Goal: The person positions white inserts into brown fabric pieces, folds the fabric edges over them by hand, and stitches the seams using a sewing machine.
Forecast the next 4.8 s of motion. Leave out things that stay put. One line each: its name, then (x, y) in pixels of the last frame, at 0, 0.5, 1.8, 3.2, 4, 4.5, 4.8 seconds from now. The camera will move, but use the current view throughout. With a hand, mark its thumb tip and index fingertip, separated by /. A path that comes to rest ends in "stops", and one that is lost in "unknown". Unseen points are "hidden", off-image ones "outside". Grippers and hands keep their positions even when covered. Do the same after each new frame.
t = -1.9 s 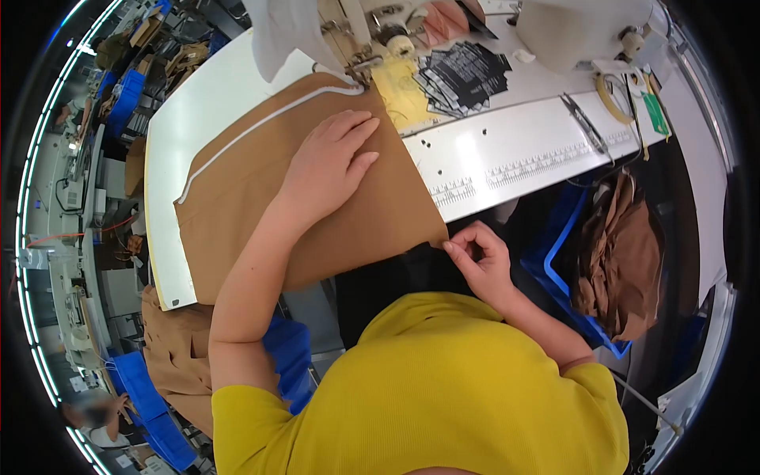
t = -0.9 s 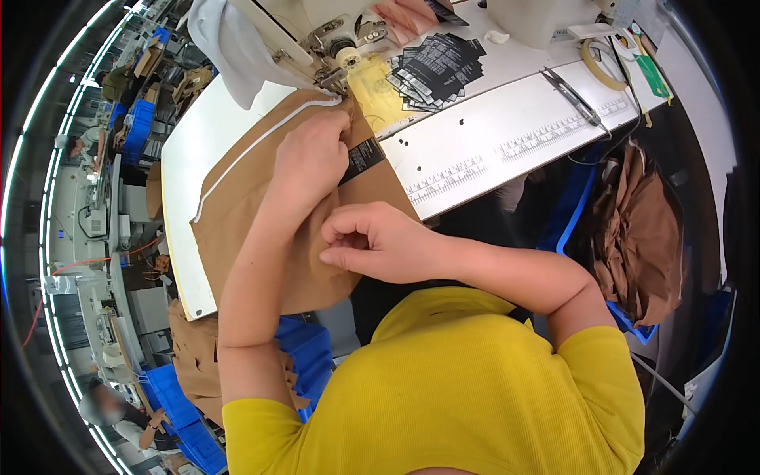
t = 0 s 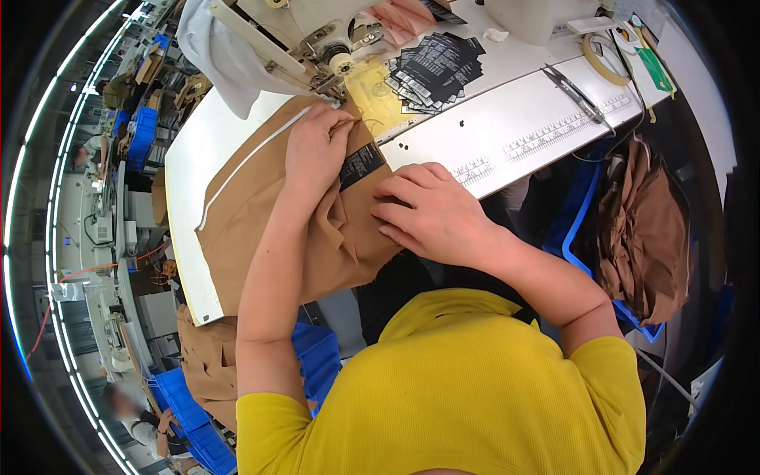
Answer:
brown fabric piece with white trim: (299, 204) (301, 203) (273, 212) (275, 197) (268, 214) (268, 213) (276, 208)
left hand: (348, 123)/(347, 120) (348, 124)/(346, 121) (360, 147)/(353, 129) (344, 130)/(344, 109) (331, 201)/(328, 189) (319, 207)/(314, 200) (366, 243)/(371, 232)
right hand: (391, 226)/(389, 211) (394, 226)/(384, 211) (384, 118)/(357, 117) (363, 96)/(346, 93) (421, 234)/(378, 217) (416, 234)/(381, 216) (417, 233)/(389, 216)

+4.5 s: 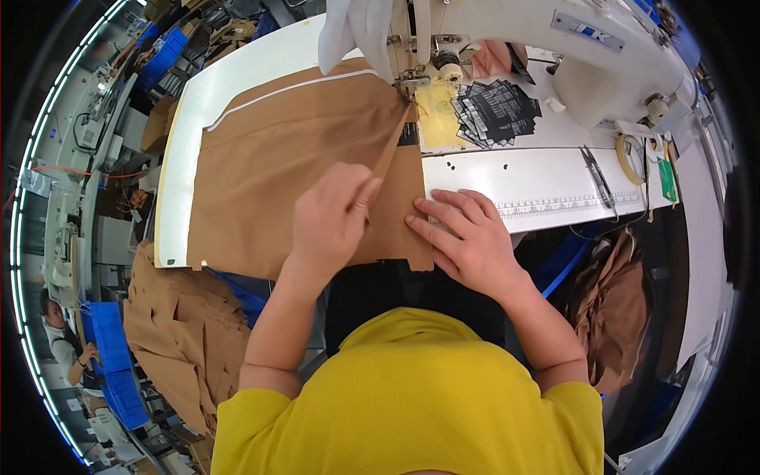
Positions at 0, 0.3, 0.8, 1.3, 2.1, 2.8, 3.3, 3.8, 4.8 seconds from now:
brown fabric piece with white trim: (309, 176) (316, 174) (325, 173) (329, 178) (333, 181) (330, 171) (327, 169) (323, 164) (314, 163)
left hand: (369, 190)/(368, 181) (394, 240)/(407, 231) (400, 239)/(413, 227) (405, 250)/(420, 237) (415, 261)/(427, 252) (432, 285)/(432, 254) (383, 164)/(379, 154) (412, 206)/(424, 187) (408, 241)/(427, 224)
right hand: (439, 247)/(418, 220) (439, 248)/(423, 223) (448, 247)/(439, 230) (447, 258)/(445, 246) (451, 256)/(457, 251) (446, 258)/(442, 243) (447, 257)/(442, 244) (447, 258)/(440, 244) (424, 149)/(417, 114)

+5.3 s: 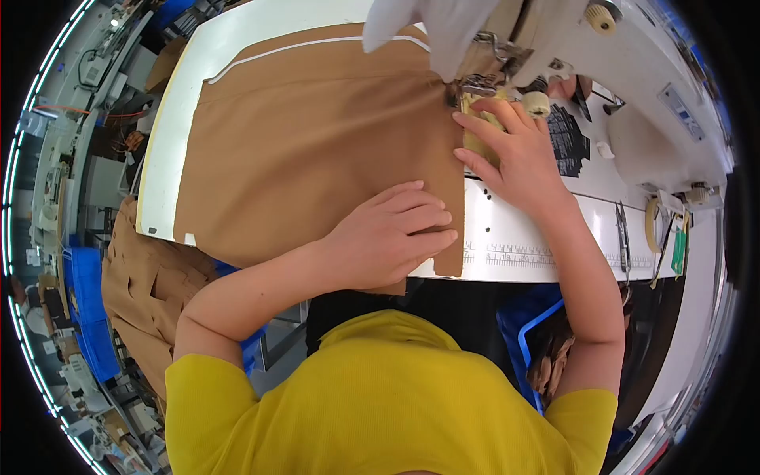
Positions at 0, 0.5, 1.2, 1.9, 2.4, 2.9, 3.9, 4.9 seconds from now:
brown fabric piece with white trim: (323, 157) (326, 132) (319, 84) (322, 82) (318, 73) (317, 73) (316, 72) (303, 71)
left hand: (427, 250)/(451, 236) (433, 205)/(452, 193) (432, 146)/(452, 138) (417, 158)/(449, 152) (439, 140)/(451, 128) (437, 135)/(446, 128) (436, 127)/(445, 116) (433, 114)/(440, 102)
right hand: (462, 153)/(464, 118) (469, 153)/(465, 117) (466, 150)/(467, 119) (477, 171)/(472, 156) (475, 156)/(472, 140) (478, 161)/(475, 146) (468, 138)/(471, 118) (533, 106)/(541, 118)

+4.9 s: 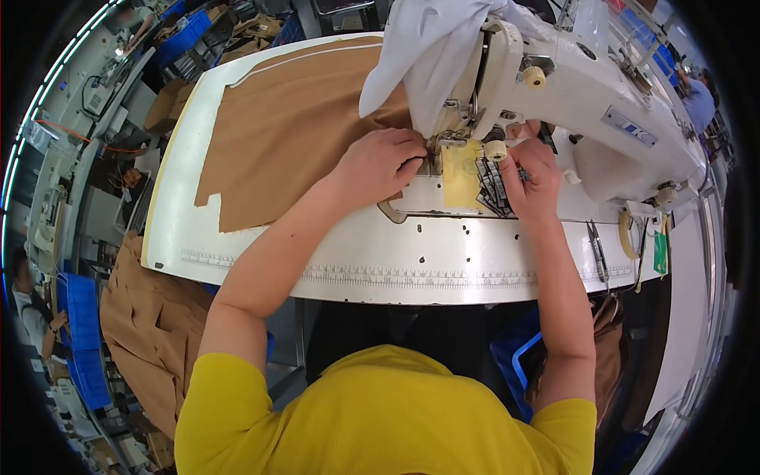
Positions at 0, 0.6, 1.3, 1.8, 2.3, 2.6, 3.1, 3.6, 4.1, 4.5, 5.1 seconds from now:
brown fabric piece with white trim: (306, 128) (269, 204) (284, 231) (286, 232) (292, 232) (290, 230) (289, 231) (292, 231) (294, 231) (296, 231) (313, 242)
left hand: (416, 164)/(421, 153) (343, 151)/(321, 123) (390, 189)/(384, 176) (385, 174)/(382, 166) (413, 173)/(401, 172) (415, 174)/(400, 174) (413, 180)/(402, 174) (412, 177)/(402, 172) (416, 178)/(415, 172) (405, 143)/(405, 143) (423, 163)/(417, 163)
right hand: (498, 150)/(506, 158) (448, 207)/(458, 204) (424, 199)/(429, 178) (410, 187)/(404, 190) (429, 176)/(415, 170) (427, 177)/(412, 168) (426, 183)/(415, 174) (427, 183)/(415, 176) (424, 187)/(416, 178) (374, 326)/(374, 317) (415, 377)/(412, 359)

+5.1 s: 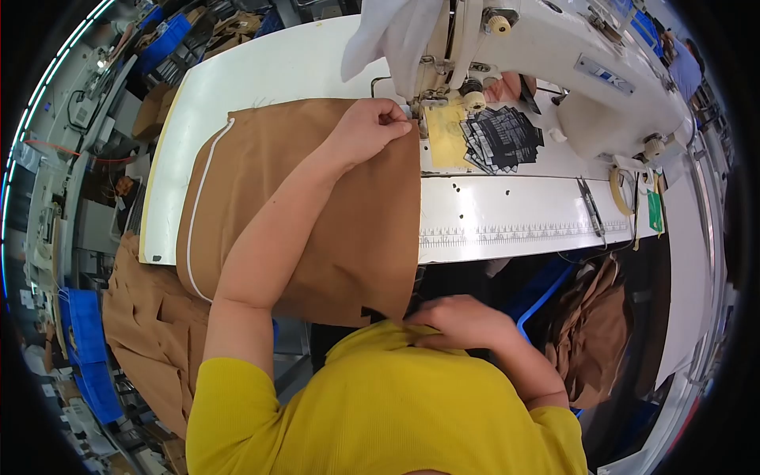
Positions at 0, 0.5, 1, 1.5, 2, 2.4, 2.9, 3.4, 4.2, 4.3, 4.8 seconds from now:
brown fabric piece with white trim: (306, 211) (301, 196) (302, 190) (310, 186) (314, 186) (317, 184) (318, 185) (318, 182) (331, 203) (331, 204) (332, 210)
left hand: (409, 127)/(403, 128) (411, 133)/(406, 132) (414, 130)/(406, 126) (411, 165)/(417, 136) (417, 161)/(421, 132) (416, 160)/(424, 132) (416, 160)/(425, 131) (416, 157)/(424, 130) (256, 202)/(245, 171) (256, 199)/(246, 168) (248, 160)/(254, 140)
right hand: (420, 343)/(416, 326) (426, 156)/(434, 148) (416, 177)/(424, 146) (425, 171)/(429, 141) (424, 150)/(430, 122) (453, 124)/(461, 111) (481, 88)/(485, 97) (431, 296)/(440, 292) (419, 289)/(414, 286) (416, 296)/(411, 293) (411, 309)/(410, 306)

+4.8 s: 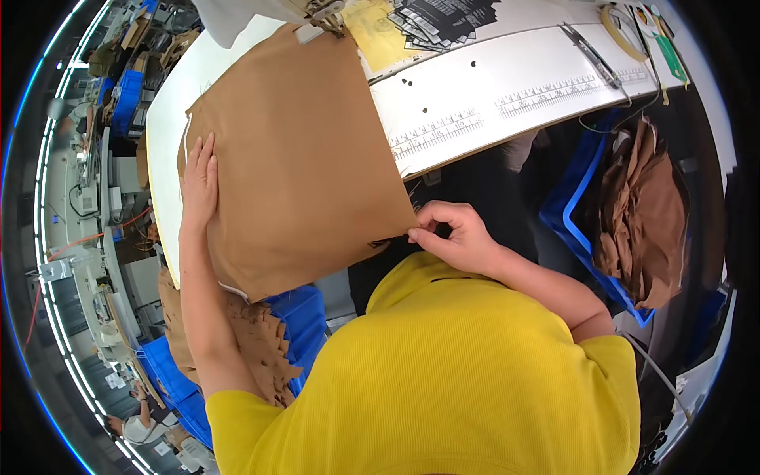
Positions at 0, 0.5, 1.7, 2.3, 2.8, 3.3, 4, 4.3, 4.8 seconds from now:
brown fabric piece with white trim: (297, 164) (298, 154) (297, 161) (300, 158) (299, 162) (294, 167) (282, 173) (274, 174) (270, 165)
left hand: (213, 158)/(212, 137) (389, 238)/(397, 227) (390, 240)/(391, 239) (391, 237)/(391, 239) (393, 235)/(394, 232) (388, 234)/(391, 233) (385, 220)/(384, 217) (378, 216)/(376, 216) (386, 237)/(388, 234)
right hand: (414, 236)/(413, 232) (413, 238)/(412, 234) (424, 205)/(397, 206) (416, 221)/(397, 215) (423, 233)/(396, 224) (422, 241)/(400, 234) (407, 212)/(403, 206) (404, 210)/(401, 205) (414, 240)/(401, 238)

